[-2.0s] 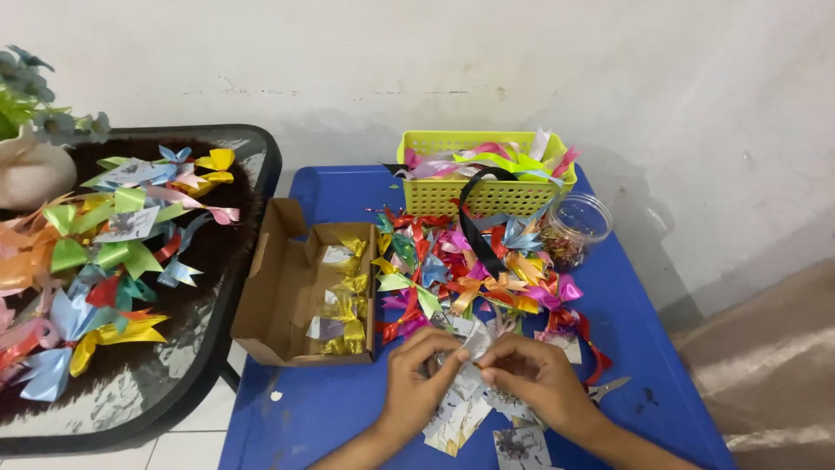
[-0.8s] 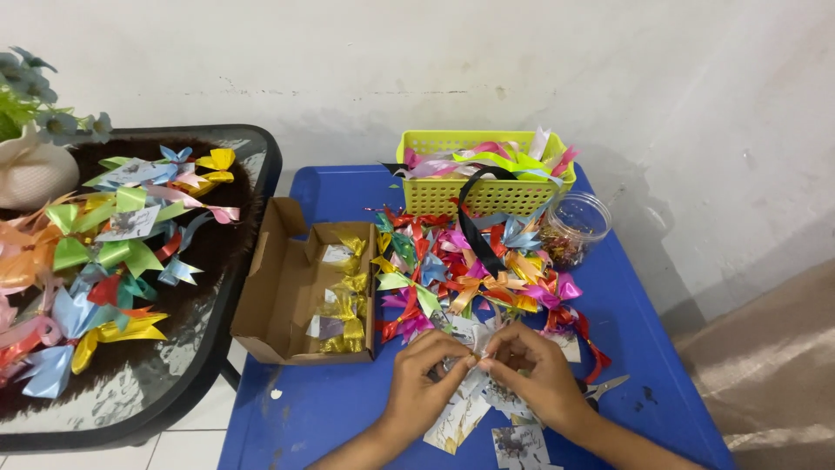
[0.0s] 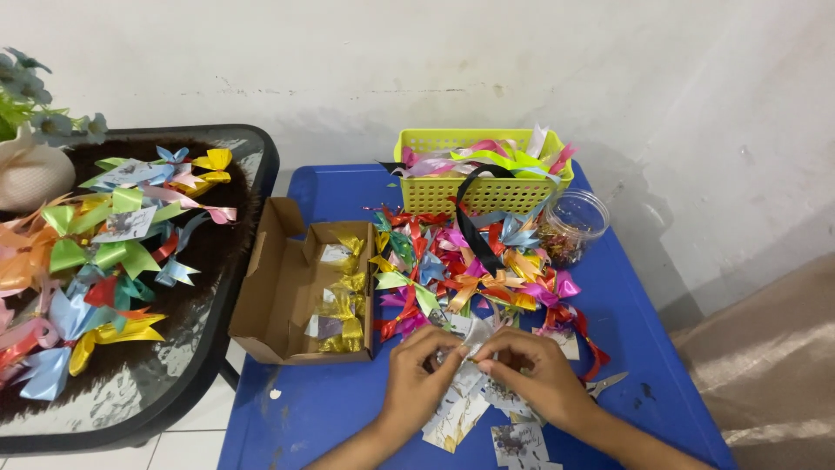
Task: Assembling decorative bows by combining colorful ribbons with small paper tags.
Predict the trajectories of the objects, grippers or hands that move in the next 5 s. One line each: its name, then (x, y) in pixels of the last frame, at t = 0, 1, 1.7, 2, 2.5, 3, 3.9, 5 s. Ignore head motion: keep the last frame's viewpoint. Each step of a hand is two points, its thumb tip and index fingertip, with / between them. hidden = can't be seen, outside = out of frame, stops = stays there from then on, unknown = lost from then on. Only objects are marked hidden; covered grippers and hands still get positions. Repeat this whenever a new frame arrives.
silver-white ribbon bow: (471, 351) (475, 357) (469, 352) (462, 342) (463, 342) (482, 360) (486, 359) (487, 370)
left hand: (467, 349)/(467, 349) (480, 359)/(479, 358) (466, 349)/(466, 351) (449, 335)/(453, 335) (450, 336)/(456, 340) (474, 362)/(480, 361) (471, 361)/(478, 361) (491, 377)/(490, 376)
right hand: (480, 364)/(474, 362) (480, 357)/(479, 355) (477, 361)/(479, 354) (477, 360)/(475, 354) (477, 357)/(471, 357) (490, 353)/(481, 347) (495, 341)/(473, 359) (485, 362)/(487, 365)

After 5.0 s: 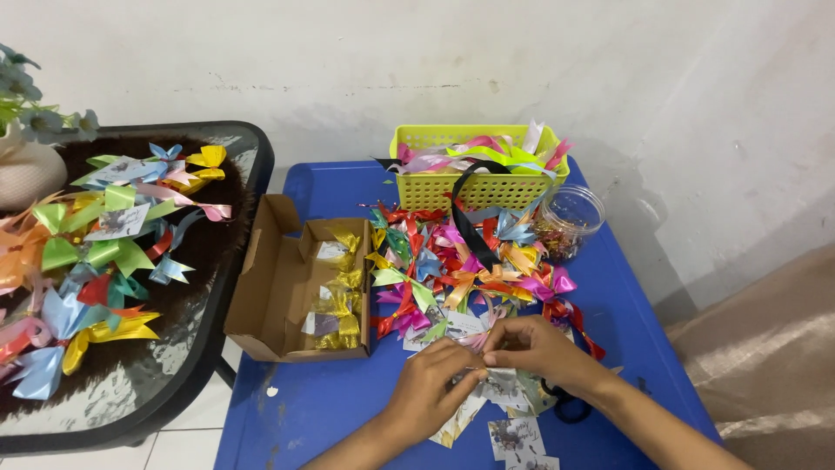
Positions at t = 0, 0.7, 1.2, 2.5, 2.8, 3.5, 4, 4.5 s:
silver-white ribbon bow: (483, 366) (481, 363) (469, 352) stops
left hand: (487, 372)/(486, 371) (477, 361)/(478, 359) (474, 355)/(476, 342) (473, 351)/(463, 345) (474, 352)/(474, 346) (471, 354)/(470, 356) (470, 350)/(467, 351) (471, 350)/(468, 346)
right hand: (481, 358)/(482, 360) (479, 356)/(482, 355) (484, 346)/(475, 348) (475, 359)/(492, 354) (475, 358)/(486, 352) (469, 366)/(471, 347) stops

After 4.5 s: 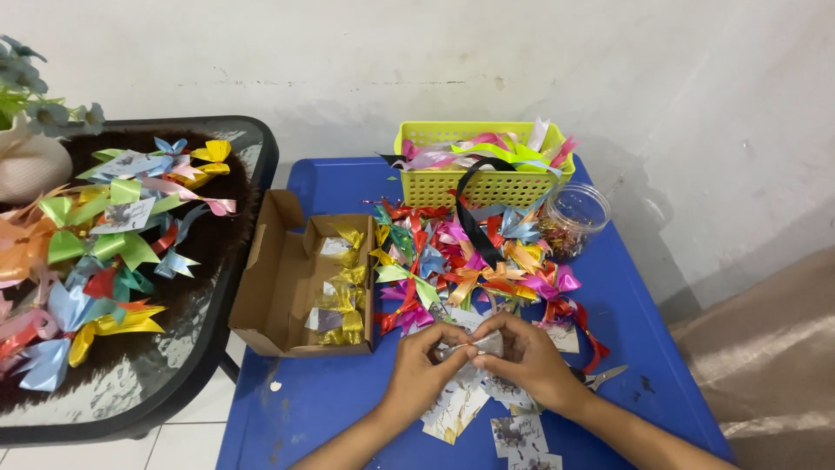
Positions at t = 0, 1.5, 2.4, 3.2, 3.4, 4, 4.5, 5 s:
left hand: (475, 348)/(473, 343) (473, 344)/(474, 344) (476, 349)/(476, 345) (477, 347)/(479, 348) (477, 348)/(477, 350) (469, 347)/(475, 353) (472, 348)/(473, 355) (473, 350)/(469, 362)

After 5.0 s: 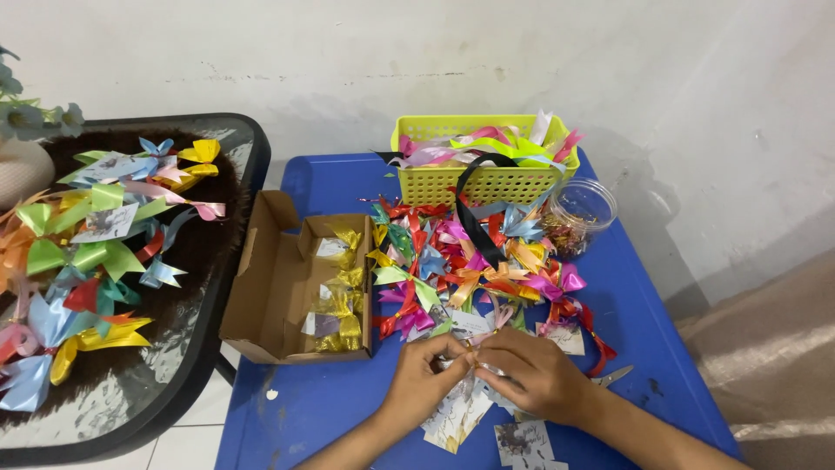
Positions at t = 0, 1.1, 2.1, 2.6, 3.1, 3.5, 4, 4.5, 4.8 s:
silver-white ribbon bow: (474, 362) (476, 358) (474, 351) (473, 357) (471, 334) (461, 332) (459, 325) (452, 320) (447, 329)
small floral paper tag: hidden hidden hidden hidden hidden hidden hidden (486, 339) (466, 337)
left hand: (475, 354)/(472, 367) (476, 356)/(475, 362) (473, 351)/(465, 349) (477, 358)/(464, 362) (454, 337)/(446, 334) (446, 332)/(438, 330) (437, 325)/(432, 324) (437, 326)/(434, 317) (447, 334)/(446, 330)
right hand: (477, 372)/(478, 358) (482, 366)/(476, 340) (483, 351)/(477, 339) (478, 358)/(474, 356) (498, 331)/(488, 322) (464, 405)/(447, 361) (489, 355)/(471, 347) (514, 339)/(514, 334) (492, 359)/(474, 344)

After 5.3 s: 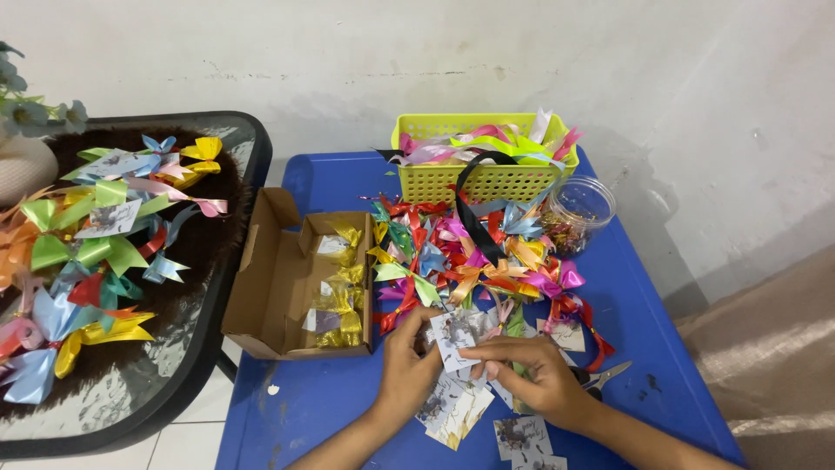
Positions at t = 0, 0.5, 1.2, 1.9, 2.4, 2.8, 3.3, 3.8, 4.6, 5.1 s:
silver-white ribbon bow: (450, 329) (452, 328) (457, 331) (460, 349) (462, 345) (462, 346) (461, 349) (461, 348) (465, 346) (469, 343)
small floral paper tag: (455, 341) (456, 337) (456, 355) (466, 362) (468, 360) (468, 360) (468, 360) (469, 360) stops
left hand: (447, 337)/(448, 328) (440, 327)/(446, 313) (445, 323)/(446, 315) (475, 354)/(474, 344) (481, 352)/(479, 338) (480, 353)/(479, 340) (480, 356)/(481, 346) (473, 347)/(478, 336) (479, 352)/(473, 348) (481, 352)/(479, 336)
right hand: (483, 365)/(461, 349) (480, 360)/(461, 345) (475, 366)/(454, 354) (480, 355)/(477, 341) (482, 351)/(481, 346) (481, 354)/(480, 346) (484, 349)/(480, 346) (484, 352)/(482, 349) (483, 350)/(484, 344) (490, 346)/(490, 341)

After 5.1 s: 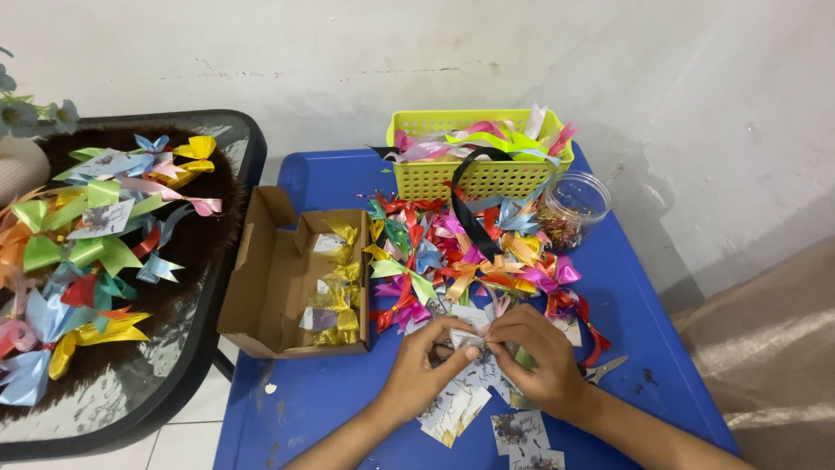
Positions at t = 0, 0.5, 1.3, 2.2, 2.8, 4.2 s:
silver-white ribbon bow: (466, 339) (464, 340) (465, 344) (465, 346) (462, 336) (458, 323)
left hand: (478, 348)/(476, 332) (483, 352)/(475, 361) (475, 350)/(479, 345) (467, 349)/(477, 344) (469, 347)/(466, 340) (457, 331)/(455, 333)
right hand: (487, 343)/(487, 338) (483, 349)/(479, 344) (482, 342)/(484, 344) (481, 345)/(472, 330) (479, 347)/(472, 333) (479, 344)/(474, 297)

